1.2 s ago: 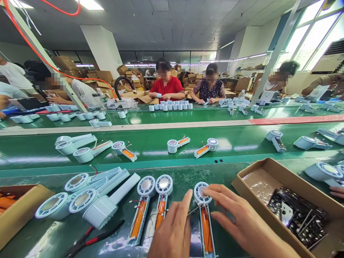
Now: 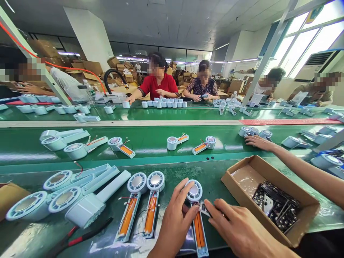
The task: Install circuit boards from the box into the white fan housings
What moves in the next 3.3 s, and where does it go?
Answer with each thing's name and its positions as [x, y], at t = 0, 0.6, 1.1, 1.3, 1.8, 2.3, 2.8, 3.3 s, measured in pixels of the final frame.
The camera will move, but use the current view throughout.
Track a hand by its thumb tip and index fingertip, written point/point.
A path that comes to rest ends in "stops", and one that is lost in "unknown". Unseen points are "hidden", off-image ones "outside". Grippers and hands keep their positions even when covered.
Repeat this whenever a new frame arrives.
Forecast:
black circuit board: [207, 211] [206, 212] [215, 214] [215, 217] [208, 221] [203, 216] [208, 223] [208, 225]
left hand: [195, 205]/[195, 185] [195, 204]/[190, 179] [192, 203]/[191, 180] [191, 204]/[188, 182] [192, 207]/[188, 182] [193, 207]/[189, 185] stops
right hand: [216, 221]/[202, 208] [217, 218]/[209, 216] [213, 219]/[206, 207] [211, 220]/[204, 207] [208, 223]/[203, 207] [204, 222]/[201, 208] [223, 231]/[212, 220] [207, 219]/[202, 221]

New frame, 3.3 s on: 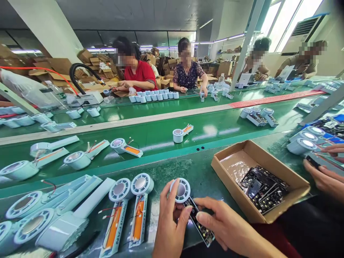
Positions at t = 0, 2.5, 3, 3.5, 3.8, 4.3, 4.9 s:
black circuit board: [198, 221] [187, 221] [188, 221] [200, 221] [200, 208] [199, 207] [207, 206]
right hand: [196, 216]/[193, 218] [189, 230]/[182, 219] [187, 230]/[182, 220] [199, 220]/[195, 218] [197, 207]/[196, 200] [199, 203]/[199, 204] [206, 207]/[202, 205]

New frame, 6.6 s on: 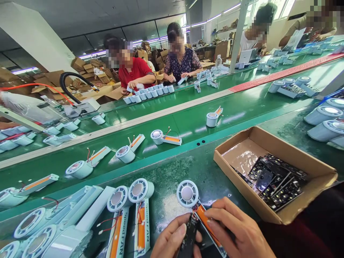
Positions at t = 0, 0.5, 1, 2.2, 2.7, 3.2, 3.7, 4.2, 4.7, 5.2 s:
pale blue-white fan housing with orange battery: [200, 213] [196, 215] [197, 221] [197, 221] [200, 213] [199, 218] [197, 229] [196, 227] [195, 233] [191, 235]
black circuit board: hidden hidden [203, 213] hidden hidden [174, 213] [173, 211] [175, 225] [175, 216] [178, 229]
right hand: [213, 220]/[204, 219] [203, 215]/[200, 227] [205, 210]/[193, 216] unknown

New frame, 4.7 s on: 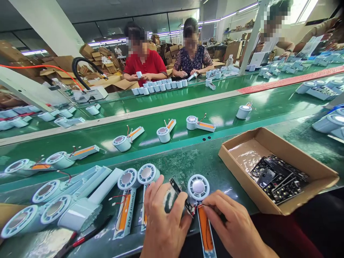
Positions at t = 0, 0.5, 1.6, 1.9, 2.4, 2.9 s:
black circuit board: [182, 198] [184, 209] [187, 228] [189, 224] [189, 213] [189, 216]
left hand: [182, 202]/[186, 195] [191, 206]/[193, 200] [192, 205]/[199, 203] [192, 203]/[200, 210] [194, 206]/[199, 204] [193, 199]/[199, 202]
right hand: [209, 207]/[204, 212] [209, 203]/[204, 208] [207, 199]/[204, 206] [206, 198]/[205, 208] [218, 202]/[214, 209] [208, 207]/[199, 204]

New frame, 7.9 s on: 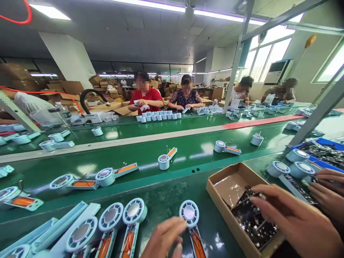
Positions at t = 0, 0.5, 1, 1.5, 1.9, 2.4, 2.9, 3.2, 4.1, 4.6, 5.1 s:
pale blue-white fan housing with orange battery: [193, 231] [193, 231] [190, 236] [188, 239] [189, 241] [189, 242] [189, 242] [195, 240] [192, 241] stops
black circuit board: [247, 204] [167, 244] [165, 255] outside outside outside outside outside [171, 256] [180, 256] outside
right hand: [253, 206]/[250, 198] [208, 240]/[202, 234] [191, 242]/[183, 245] [188, 245]/[184, 256] [186, 251]/outside [186, 252]/outside [184, 250]/outside [217, 230]/[208, 224] [195, 237]/[193, 243] [198, 239]/[193, 246] [192, 250]/outside

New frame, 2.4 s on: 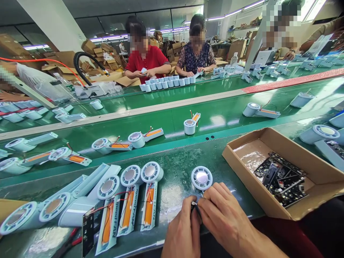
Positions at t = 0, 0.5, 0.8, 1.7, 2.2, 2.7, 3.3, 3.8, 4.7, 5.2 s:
black circuit board: [193, 211] [197, 209] [189, 209] [188, 208] [198, 208] [189, 216] [187, 213] [192, 210] [199, 205] [190, 207]
left hand: [194, 209]/[198, 197] [194, 213]/[201, 200] [195, 203]/[195, 194] [201, 217]/[204, 210] [209, 215]/[213, 217] [201, 202]/[203, 211] [200, 205]/[201, 213] unknown
right hand: [203, 206]/[203, 217] [201, 205]/[204, 218] [238, 192]/[229, 187] [213, 195]/[210, 200] [215, 197]/[211, 203] [210, 206]/[205, 212] [209, 208]/[202, 212] [208, 203]/[198, 203] [201, 203]/[207, 216] [223, 199]/[213, 198]

